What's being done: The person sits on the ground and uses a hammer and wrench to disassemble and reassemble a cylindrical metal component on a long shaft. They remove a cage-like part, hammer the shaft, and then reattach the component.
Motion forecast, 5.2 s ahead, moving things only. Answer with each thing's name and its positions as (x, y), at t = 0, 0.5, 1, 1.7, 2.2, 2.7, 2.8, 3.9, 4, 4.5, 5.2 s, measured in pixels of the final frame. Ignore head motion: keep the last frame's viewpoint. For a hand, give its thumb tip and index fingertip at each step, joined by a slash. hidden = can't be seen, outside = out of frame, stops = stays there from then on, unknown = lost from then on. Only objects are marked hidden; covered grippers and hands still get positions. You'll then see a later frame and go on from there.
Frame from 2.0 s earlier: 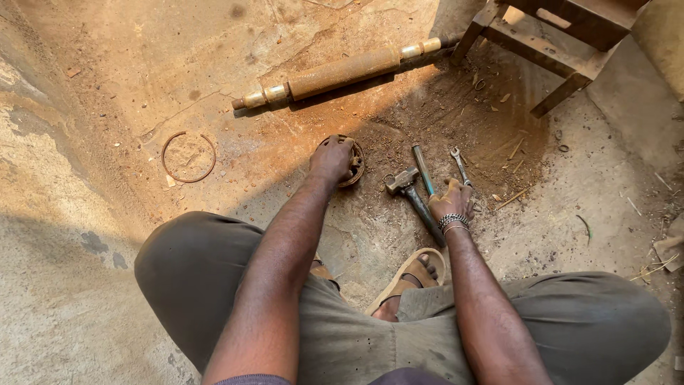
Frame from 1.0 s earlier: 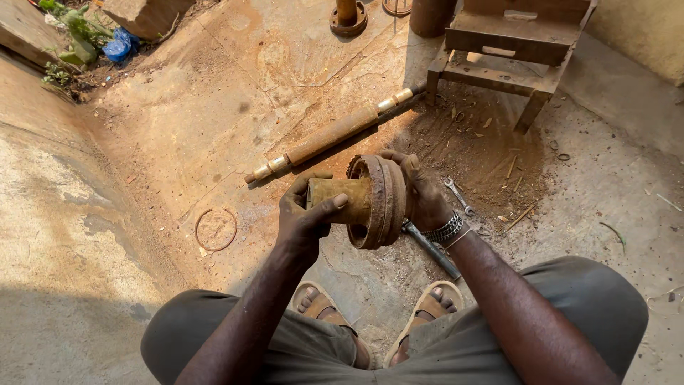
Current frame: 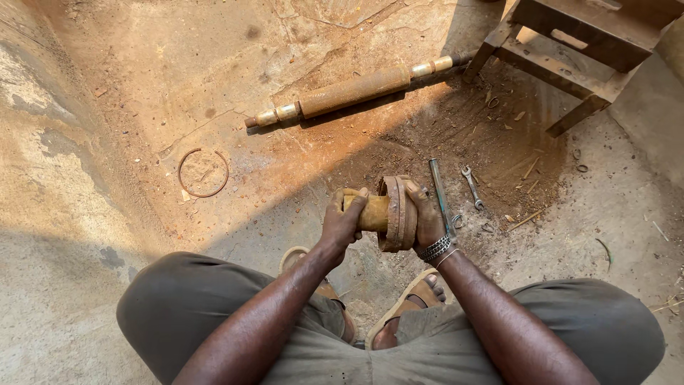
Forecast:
rusty flanged cylindrical hub: (386, 214) (387, 212) (386, 177) (381, 183) (385, 153) (393, 163) (393, 179) (388, 164) (391, 161) (382, 179) (382, 184)
long metal shaft: (354, 91) (354, 91) (354, 91) (354, 91) (360, 67) (371, 96) (370, 118) (365, 108) (371, 107) (370, 108) (366, 118)
left hand: (366, 195)/(361, 199) (368, 202)/(363, 198) (364, 169)/(350, 165) (359, 173)/(358, 165) (276, 132)/(272, 102) (281, 149)/(279, 149) (291, 163)/(289, 162) (365, 214)/(348, 201) (369, 216)/(351, 199) (364, 214)/(349, 196) (358, 223)/(339, 208)
right hand: (412, 188)/(397, 180) (415, 182)/(388, 188) (386, 200)/(394, 164) (383, 208)/(396, 166) (391, 186)/(405, 152) (394, 190)/(412, 158) (396, 204)/(420, 172) (385, 180)/(424, 152) (388, 180)/(425, 150) (384, 199)/(406, 158) (371, 203)/(409, 162)

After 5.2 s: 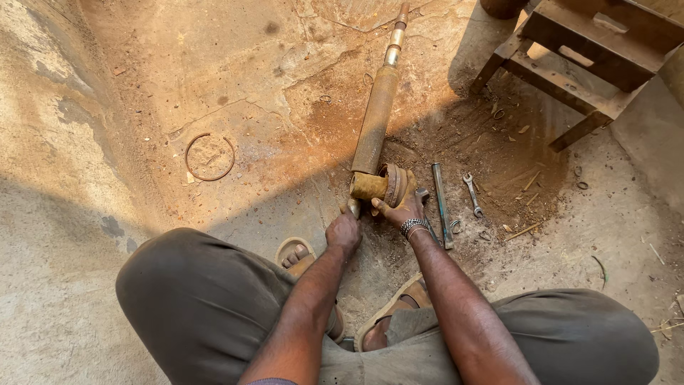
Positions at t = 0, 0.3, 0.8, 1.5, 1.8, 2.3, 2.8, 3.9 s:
rusty flanged cylindrical hub: (385, 186) (381, 167) (377, 149) (374, 178) stops
long metal shaft: (375, 121) (377, 105) (384, 98) (385, 111) stops
steel chisel: (441, 205) (441, 205) (441, 205) (444, 179) (450, 210) (418, 179) (428, 198) (428, 194)
metal-handled hammer: (424, 209) (424, 209) (424, 209) (424, 209) (424, 209) (424, 209) (422, 222) (551, 248)
left hand: (357, 224)/(341, 207) (352, 210)/(339, 197) (344, 191)/(330, 172) (341, 148)/(331, 112) (380, 218)/(379, 187) (405, 162)/(378, 156) (431, 196)/(440, 193) (458, 201)/(469, 198)
right hand: (373, 204)/(413, 168) (374, 185)/(413, 157) (365, 171)/(408, 145) (417, 200)/(434, 190) (451, 242)/(465, 217) (436, 195)/(421, 198) (426, 254)/(436, 239) (529, 246)/(528, 242)

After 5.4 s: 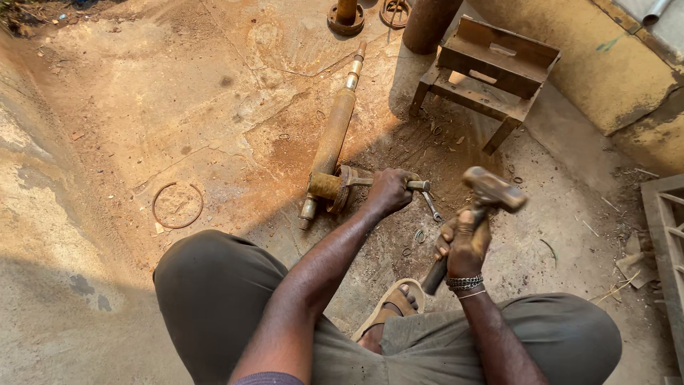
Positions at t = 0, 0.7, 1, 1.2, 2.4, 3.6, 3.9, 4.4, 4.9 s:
steel chisel: (387, 183) (380, 190) (382, 188) (379, 188) (378, 193) (384, 189) (380, 192) (370, 193) (372, 192)
metal-handled hammer: (480, 212) (462, 210) (462, 210) (525, 196) (453, 205) (464, 224) (614, 263) (421, 211) (437, 217)
left hand: (412, 191)/(415, 187) (404, 193)/(407, 196) (405, 190)/(409, 191) (404, 190)/(409, 187) (396, 195)/(404, 199) (407, 197)/(409, 192) (404, 201)/(406, 201) (395, 198)/(397, 201) (395, 194)/(394, 203)
right hand: (476, 210)/(467, 210) (463, 206)/(448, 215) (463, 207)/(445, 214) (530, 208)/(502, 199) (453, 205)/(439, 215) (453, 225)/(434, 229) (607, 272)/(580, 250) (422, 223)/(407, 230) (438, 223)/(420, 228)

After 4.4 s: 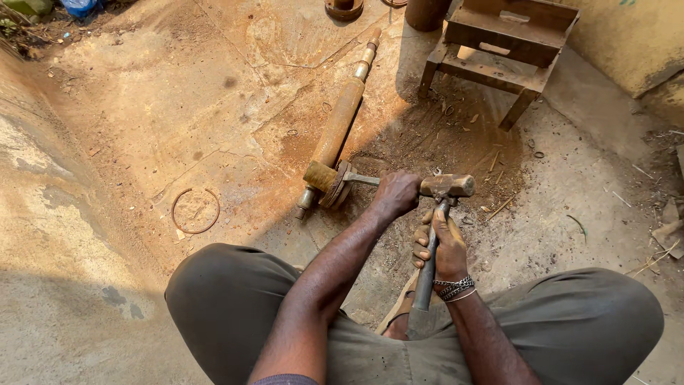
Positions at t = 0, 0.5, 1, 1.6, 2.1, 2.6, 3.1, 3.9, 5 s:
steel chisel: (387, 184) (389, 183) (389, 184) (392, 185) (384, 188) (381, 182) (378, 179) (420, 192) (415, 184)
metal-handled hammer: (439, 215) (455, 216) (450, 220) (456, 225) (450, 223) (453, 224) (438, 217) (440, 212) (424, 204)
left hand: (414, 186)/(416, 189) (413, 183)/(412, 191) (411, 188)/(410, 197) (416, 189)/(416, 191) (407, 188)/(406, 196) (405, 187)/(409, 189) (403, 186)/(401, 192) (440, 177)/(425, 165) (288, 188)/(272, 185)
right hand: (444, 214)/(428, 222) (461, 212)/(442, 218) (453, 218)/(437, 224) (483, 222)/(460, 228) (457, 212)/(441, 223) (463, 214)/(446, 224) (441, 209)/(426, 224) (424, 206)/(426, 203) (410, 198)/(404, 203)

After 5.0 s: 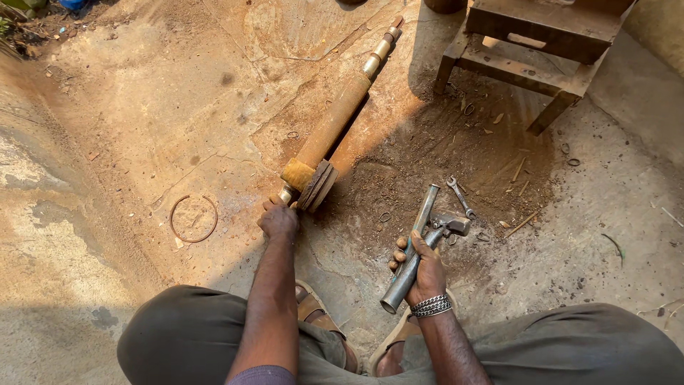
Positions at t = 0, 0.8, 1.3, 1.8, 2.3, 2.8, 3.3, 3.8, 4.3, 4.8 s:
rusty flanged cylindrical hub: (309, 182) (309, 182) (337, 198) (342, 205) (333, 206) (325, 206) (330, 198) (342, 201) (323, 200) (323, 200)
steel chisel: (423, 215) (415, 218) (417, 218) (417, 221) (412, 221) (408, 225) (409, 228) (406, 229) (393, 238) (386, 224)
metal-handled hammer: (433, 240) (427, 241) (430, 243) (428, 244) (426, 244) (422, 247) (423, 248) (421, 247) (423, 243) (452, 258)
left hand: (290, 203)/(273, 200) (313, 214)/(297, 217) (346, 220)/(331, 212) (358, 207)/(331, 201) (351, 220)/(328, 202) (350, 227)/(329, 201) (353, 218)/(332, 190) (353, 198)/(337, 193) (417, 197)/(414, 206) (426, 229)/(435, 227)
right hand: (417, 233)/(410, 236) (410, 237)/(405, 239) (413, 238)/(408, 237) (410, 240)/(405, 239) (408, 240)/(404, 240) (404, 243)/(402, 244) (405, 247)/(402, 247) (401, 246)/(400, 249) (403, 247)/(408, 237) (440, 247)/(433, 245)

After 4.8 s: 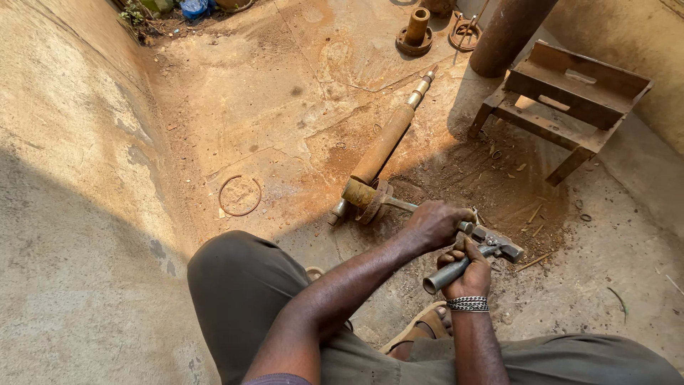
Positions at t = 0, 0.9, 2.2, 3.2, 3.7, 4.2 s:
steel chisel: (427, 214) (422, 200) (412, 186) (422, 197) (415, 193) (412, 198)
metal-handled hammer: (481, 252) (473, 242) (484, 243) (476, 236) (600, 246) (485, 239)
left hand: (462, 223)/(470, 223) (449, 202)/(460, 199) (445, 188)/(450, 189) (447, 202)/(455, 201) (440, 195)/(449, 197) (446, 209)/(443, 212)
right hand: (471, 241)/(466, 239) (462, 235)/(461, 238) (460, 249)/(468, 246) (456, 242)/(462, 241) (595, 267)/(556, 250) (487, 242)/(469, 253)

